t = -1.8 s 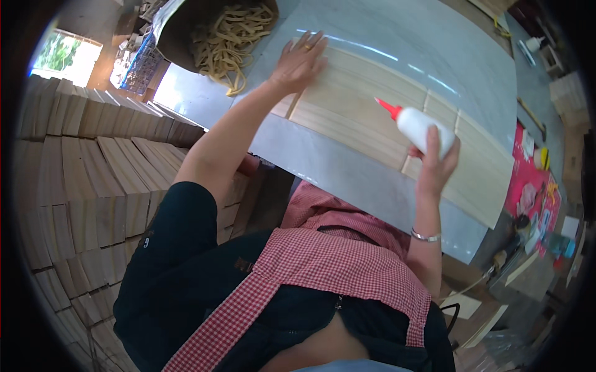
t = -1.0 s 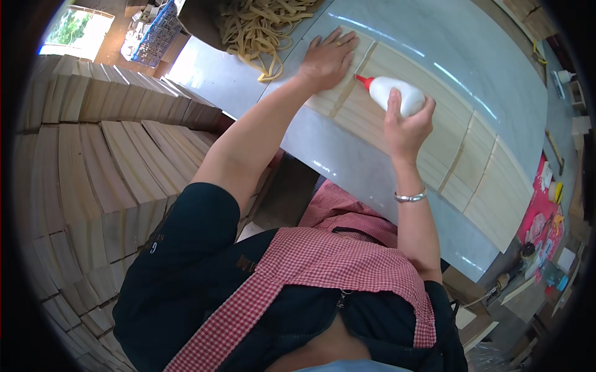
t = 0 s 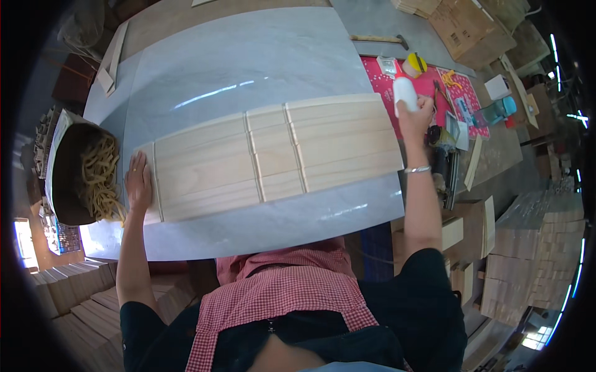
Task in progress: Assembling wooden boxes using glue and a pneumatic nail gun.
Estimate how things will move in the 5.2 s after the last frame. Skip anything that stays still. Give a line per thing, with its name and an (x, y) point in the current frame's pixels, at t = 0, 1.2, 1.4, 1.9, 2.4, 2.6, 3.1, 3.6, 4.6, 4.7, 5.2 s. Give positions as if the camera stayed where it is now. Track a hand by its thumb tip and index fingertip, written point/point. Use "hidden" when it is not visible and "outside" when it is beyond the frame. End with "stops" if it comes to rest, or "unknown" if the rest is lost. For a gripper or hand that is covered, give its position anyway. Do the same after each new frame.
grooved wooden strip (box frame): (279, 188) (272, 141) (276, 161) (277, 130) (257, 158) (261, 168) (264, 168) (266, 168) (277, 184) stops
left hand: (149, 171)/(144, 154) (205, 200)/(188, 171) (199, 203)/(185, 177) (189, 206)/(188, 201) (198, 199)/(202, 180) (198, 196)/(200, 179) (206, 189)/(200, 172) (223, 229)/(194, 186) (234, 227)/(217, 189) (236, 229)/(219, 188) (234, 227)/(208, 190)
right hand: (401, 100)/(416, 100) (343, 157)/(347, 137) (351, 167)/(355, 149) (371, 135)/(373, 126) (295, 196)/(294, 187) (271, 214)/(276, 207) (259, 214)/(266, 209) (241, 226)/(230, 219) (155, 212)/(144, 207) (134, 202)/(124, 202) (88, 164)/(93, 164)

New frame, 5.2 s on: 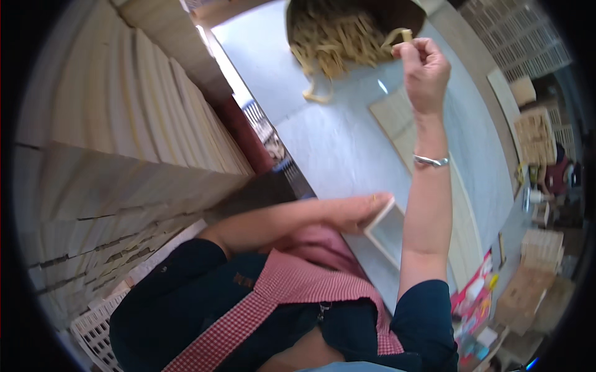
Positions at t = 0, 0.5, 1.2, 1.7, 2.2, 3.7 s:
white glue bottle with red nozzle: (473, 292) (473, 292) (473, 292) (473, 292) (473, 292) (487, 295)
grooved wooden strip (box frame): (391, 234) (399, 234) (411, 234) (399, 231) stops
yellow rubber band: (399, 38) (394, 186) (383, 204) (410, 224) (363, 201) hidden
left hand: (363, 230)/(391, 195) (355, 224)/(392, 181) (356, 217)/(388, 183) (349, 215)/(379, 177) (358, 210)/(378, 183) (357, 214)/(365, 196)
right hand: (402, 51)/(401, 57) (403, 192)/(401, 191) (376, 225)/(382, 231) (419, 292)/(427, 283) (417, 279)/(436, 261) (486, 297)/(481, 299)

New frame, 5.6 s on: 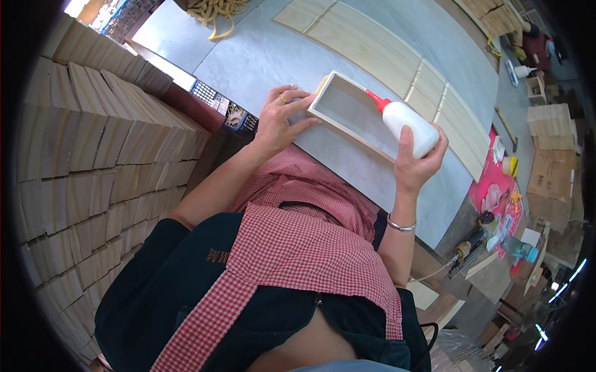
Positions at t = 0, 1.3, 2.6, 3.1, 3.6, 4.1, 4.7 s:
white glue bottle with red nozzle: (409, 127) (450, 213) (421, 197) (445, 223) (499, 186) (494, 177) (494, 177)
grooved wooden strip (box frame): (365, 119) hidden (375, 121) (372, 122) (351, 125) (328, 104) (347, 110)
yellow rubber band: (321, 85) hidden (319, 85) (341, 106) (356, 122) (367, 134) (389, 144)
right hand: (402, 128)/(429, 124) (450, 212)/(465, 213) (421, 198)/(441, 193) (445, 225)/(459, 224) (494, 184)/(500, 194) (487, 259)/(489, 264) (411, 292)/(401, 303)

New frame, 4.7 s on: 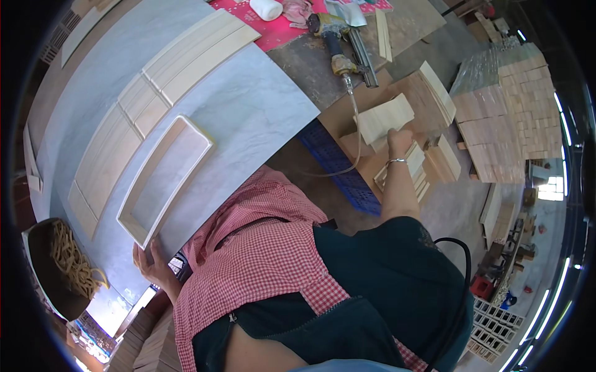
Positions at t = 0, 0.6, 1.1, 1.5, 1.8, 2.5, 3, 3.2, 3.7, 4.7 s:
grooved wooden strip (box frame): (164, 179) (164, 179) (165, 180) (161, 179) (175, 200) (174, 205) (183, 192) (177, 196) (178, 197) hidden
yellow rubber band: (203, 133) (202, 131) (164, 176) (133, 223) (133, 225) hidden hidden hidden hidden hidden
flat rectangular wooden panel: (385, 119) (389, 112) (399, 110) (237, 50) (155, 182) (155, 188) (165, 175) (161, 178) (161, 178) (156, 185)
left hand: (150, 243)/(139, 243) (150, 245)/(138, 245) (153, 243)/(140, 242) (158, 238)/(141, 235) (158, 240)/(145, 239) (154, 241)/(146, 241) (152, 247)/(146, 246) (150, 248)/(145, 249) (151, 253)/(143, 253) (203, 164)/(181, 150)
right hand: (386, 122)/(398, 133) (373, 106)/(385, 117) (383, 118)/(399, 126) (285, 98)/(270, 53) (197, 160)/(148, 153) (192, 163)/(150, 158) (227, 124)/(221, 121) (228, 135)/(225, 134) (221, 137)/(218, 136) (190, 124)/(189, 119)

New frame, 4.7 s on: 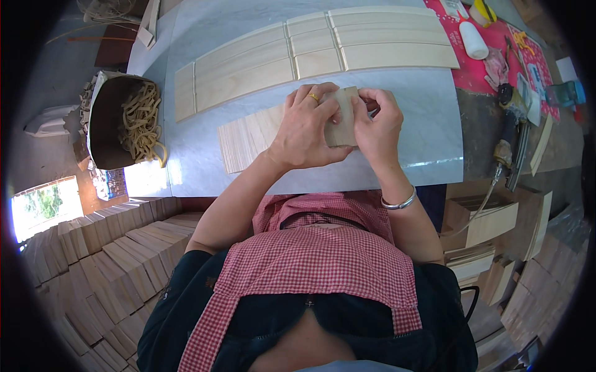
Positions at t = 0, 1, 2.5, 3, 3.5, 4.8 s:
flat rectangular wooden panel: (284, 128) (291, 130) (297, 124) (299, 124) (300, 126) (305, 127)
yellow pneumatic nail gun: (509, 130) (509, 130) (430, 160) (425, 144) (418, 126) (409, 77)
left hand: (343, 147)/(334, 121) (344, 144)/(333, 122) (364, 132)/(353, 104) (364, 135)/(355, 103) (365, 137)/(355, 103) (298, 150)/(287, 111)
right hand: (356, 103)/(359, 98) (396, 102)/(404, 90) (418, 186)/(431, 181) (410, 173)/(421, 173) (405, 156)/(416, 164) (404, 114)/(421, 119)

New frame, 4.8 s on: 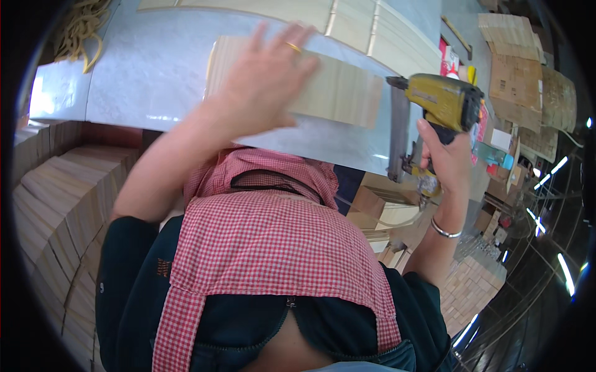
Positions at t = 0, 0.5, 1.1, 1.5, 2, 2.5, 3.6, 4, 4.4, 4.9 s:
flat rectangular wooden panel: (312, 84) (331, 82) (330, 83) (329, 83) (334, 71) (333, 71) (346, 89) stops
yellow pneumatic nail gun: (438, 106) (410, 145) (410, 148) (410, 140) (363, 127) (367, 127) (446, 173) (439, 163) stops
small box of nails: (467, 147) (467, 147) (467, 147) (467, 147) (467, 147) (467, 147) (467, 147) (467, 147) (457, 137) (458, 139)
left hand: (286, 102)/(306, 59) (273, 88)/(293, 57) (275, 88)/(289, 61) (273, 88)/(286, 62) (268, 102)/(278, 63) (264, 97)/(272, 52) (368, 220)/(359, 200) (381, 206)/(366, 192) (373, 200)/(361, 186) (378, 197)/(364, 187)
right hand: (420, 126)/(422, 133) (390, 170)/(396, 170) (385, 169)/(390, 169) (383, 170)/(394, 164) (331, 168)/(344, 146) (337, 162)/(353, 154) (448, 178)/(436, 183) (447, 156)/(438, 167) (451, 136)/(451, 140) (452, 138)/(452, 141)

